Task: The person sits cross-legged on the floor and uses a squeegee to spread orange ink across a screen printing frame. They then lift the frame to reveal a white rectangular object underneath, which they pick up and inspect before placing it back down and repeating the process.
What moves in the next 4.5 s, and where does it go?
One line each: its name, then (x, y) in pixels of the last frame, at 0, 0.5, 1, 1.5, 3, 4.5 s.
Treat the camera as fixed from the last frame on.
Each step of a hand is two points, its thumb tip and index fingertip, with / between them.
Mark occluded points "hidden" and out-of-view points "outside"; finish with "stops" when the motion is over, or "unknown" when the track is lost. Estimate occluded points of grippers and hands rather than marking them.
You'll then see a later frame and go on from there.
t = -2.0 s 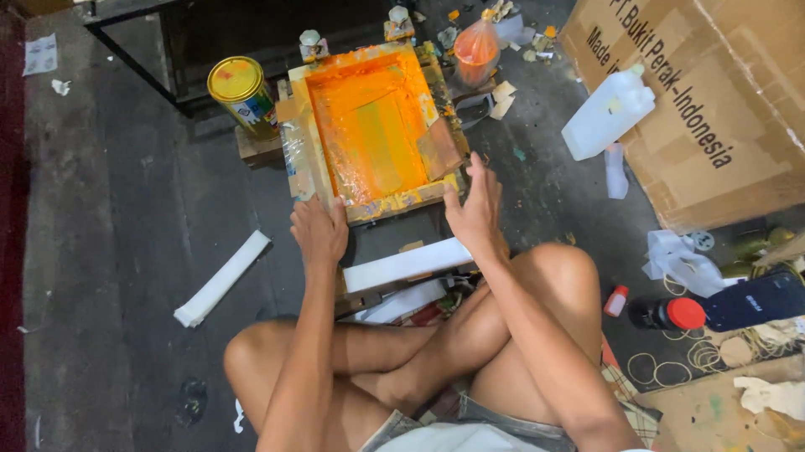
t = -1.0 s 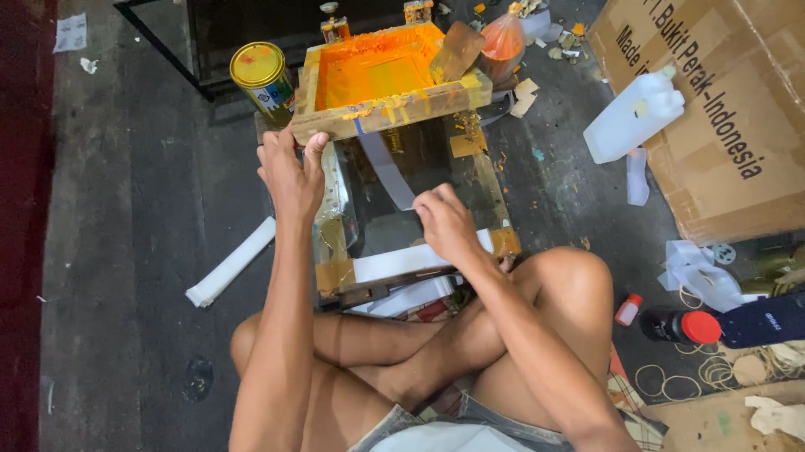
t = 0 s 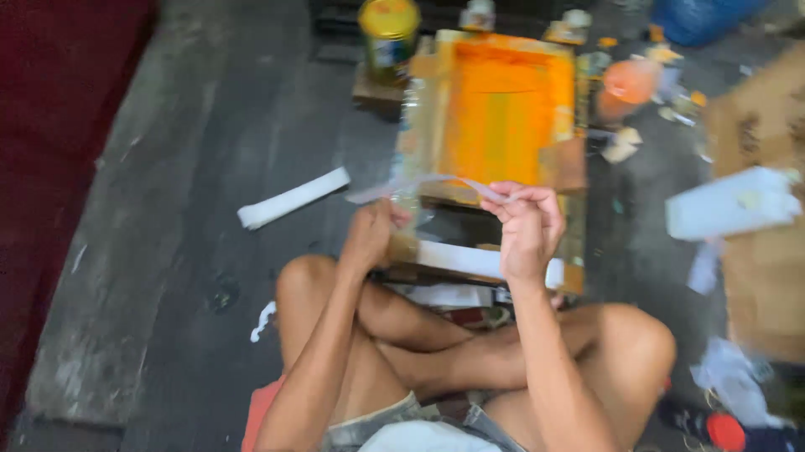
translucent white strip: (434, 181) (267, 172) (307, 159) (300, 181) (295, 189) (295, 189)
stack of white strips: (484, 264) (484, 264) (484, 264) (484, 264) (495, 258) (511, 263)
left hand: (386, 203)/(409, 224) (298, 192)/(308, 194) (288, 205)/(294, 211) (250, 196)/(251, 198) (465, 256)/(459, 233) (475, 240)/(476, 238)
right hand: (522, 199)/(519, 199) (314, 237)/(309, 239) (323, 136)/(328, 127) (347, 163)/(346, 158) (542, 242)/(539, 233) (539, 269)/(553, 240)

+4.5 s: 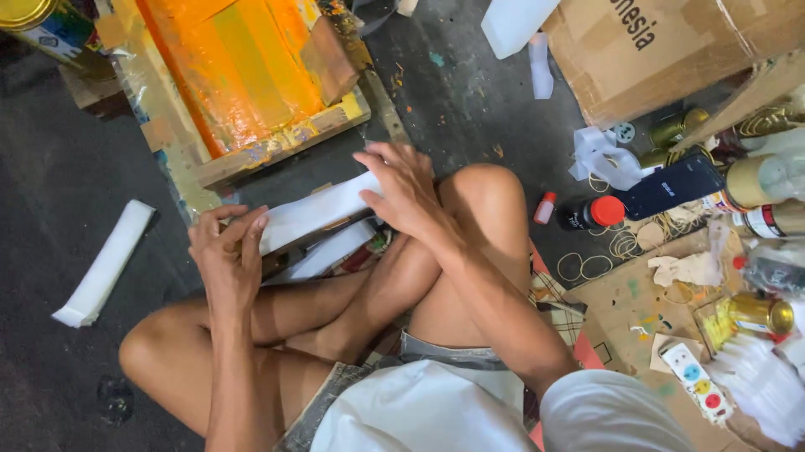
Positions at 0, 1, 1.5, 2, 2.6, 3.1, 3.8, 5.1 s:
wooden screen printing frame with orange ink: (245, 69) (245, 69) (240, 51) (226, 29) outside outside outside outside
translucent white strip: hidden (285, 209) (333, 168) (296, 150) (239, 99) stops
stack of white strips: (321, 210) (274, 220) stops
left hand: (262, 215)/(266, 210) (325, 207)/(327, 198) (215, 188)/(175, 174) (165, 158)/(153, 152) (70, 80)/(76, 77) (77, 88)/(81, 85) (66, 89)/(72, 85) (73, 87)/(81, 85)
right hand: (362, 193)/(355, 158) (352, 183)/(336, 181) (399, 152)/(391, 121) (365, 168)/(350, 153) (270, 177)/(275, 152) (268, 175)/(268, 145) (270, 178)/(274, 148) (283, 179)/(284, 153)

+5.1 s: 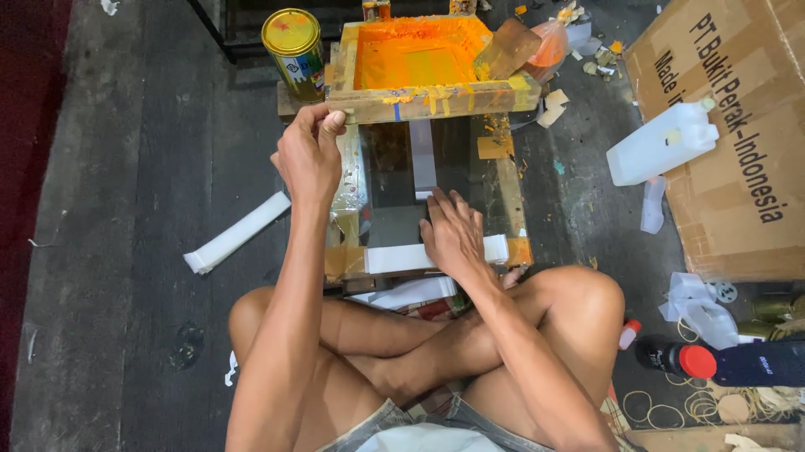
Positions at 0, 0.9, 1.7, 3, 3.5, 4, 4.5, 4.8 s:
wooden screen printing frame with orange ink: (425, 65) (423, 89) (427, 119) stops
translucent white strip: (423, 151) (425, 179) hidden hidden hidden hidden hidden hidden
left hand: (336, 111)/(337, 110) (351, 162)/(339, 153) (413, 286)/(411, 241) (397, 252)/(394, 220) (391, 258)/(399, 249) (405, 269)/(401, 242) (371, 248)/(361, 236) (373, 253)/(363, 238)
right hand: (424, 221)/(430, 200) (470, 231)/(465, 213) (475, 272)/(462, 237) (503, 250)/(490, 218) (493, 250)/(481, 240) (490, 265)/(485, 234) (502, 248)/(502, 238) (506, 250)/(504, 236)

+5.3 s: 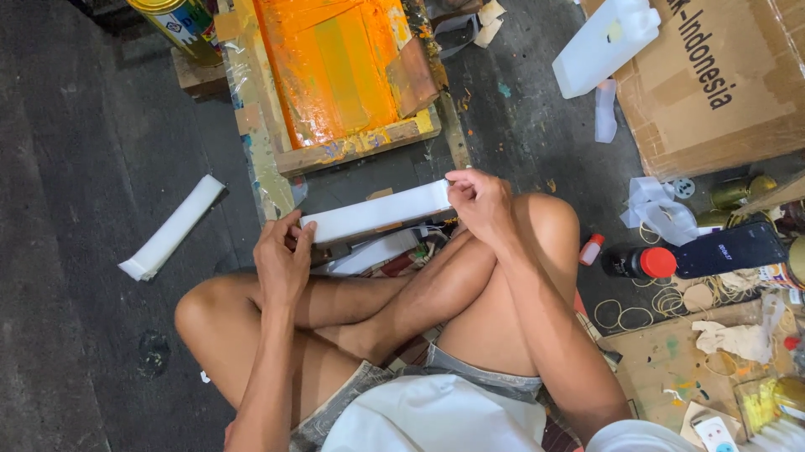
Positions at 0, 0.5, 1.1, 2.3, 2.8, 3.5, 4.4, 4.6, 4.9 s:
left hand: (310, 224)/(297, 214) (409, 225)/(388, 170) (415, 213)/(408, 174) (409, 216)/(403, 180) (414, 216)/(408, 181) (352, 233)/(344, 200) (277, 220)/(294, 190) (341, 243)/(318, 197) (336, 243)/(338, 211)
right hand: (453, 194)/(446, 180) (442, 187)/(433, 163) (437, 183)/(437, 163) (437, 182)/(439, 162) (429, 190)/(431, 167) (443, 193)/(438, 177) (439, 188)/(440, 178) (440, 196)/(426, 170) (438, 216)/(417, 187)

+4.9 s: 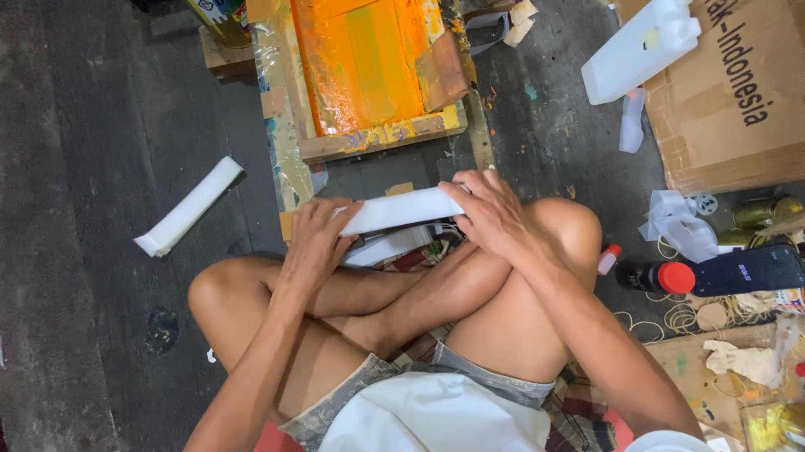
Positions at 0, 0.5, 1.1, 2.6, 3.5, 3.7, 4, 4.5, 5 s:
left hand: (358, 236)/(363, 204) (352, 230)/(356, 211) (356, 218)/(354, 193) (365, 232)/(366, 198) (360, 233)/(355, 198) (361, 232)/(356, 198) (328, 225)/(311, 213) (338, 230)/(327, 218) (358, 244)/(344, 197)
right hand: (461, 217)/(443, 186) (463, 203)/(460, 203) (466, 200)/(460, 177) (466, 220)/(461, 186) (484, 193)/(477, 172) (482, 193)/(475, 174) (485, 187)/(478, 175) (479, 192)/(476, 182) (465, 223)/(453, 187)

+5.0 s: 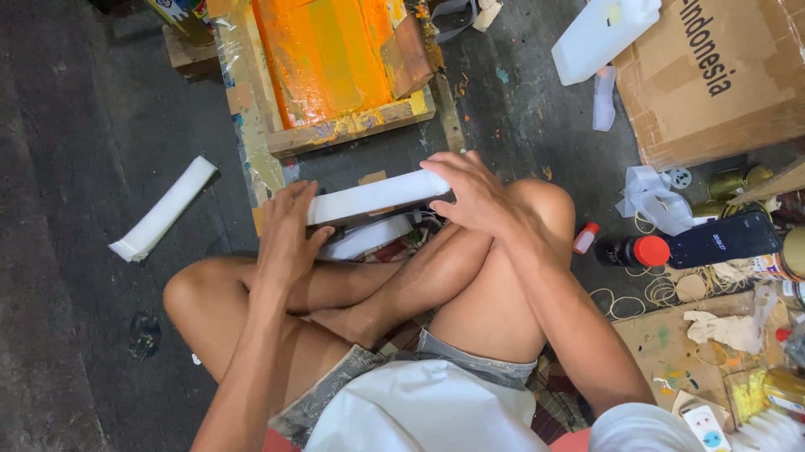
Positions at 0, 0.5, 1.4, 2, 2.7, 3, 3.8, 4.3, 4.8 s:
left hand: (329, 231)/(312, 184) (327, 216)/(322, 194) (336, 223)/(320, 187) (321, 219)/(300, 182) (294, 216)/(299, 214) (292, 214)/(291, 210) (297, 210)/(302, 213) (284, 204)/(293, 209) (284, 188)/(292, 195)
right hand: (436, 204)/(423, 168) (443, 191)/(436, 172) (432, 208)/(419, 149) (427, 206)/(414, 161) (455, 176)/(446, 163) (455, 176)/(446, 163) (455, 176)/(446, 162) (455, 176)/(446, 165) (397, 178)/(389, 174)

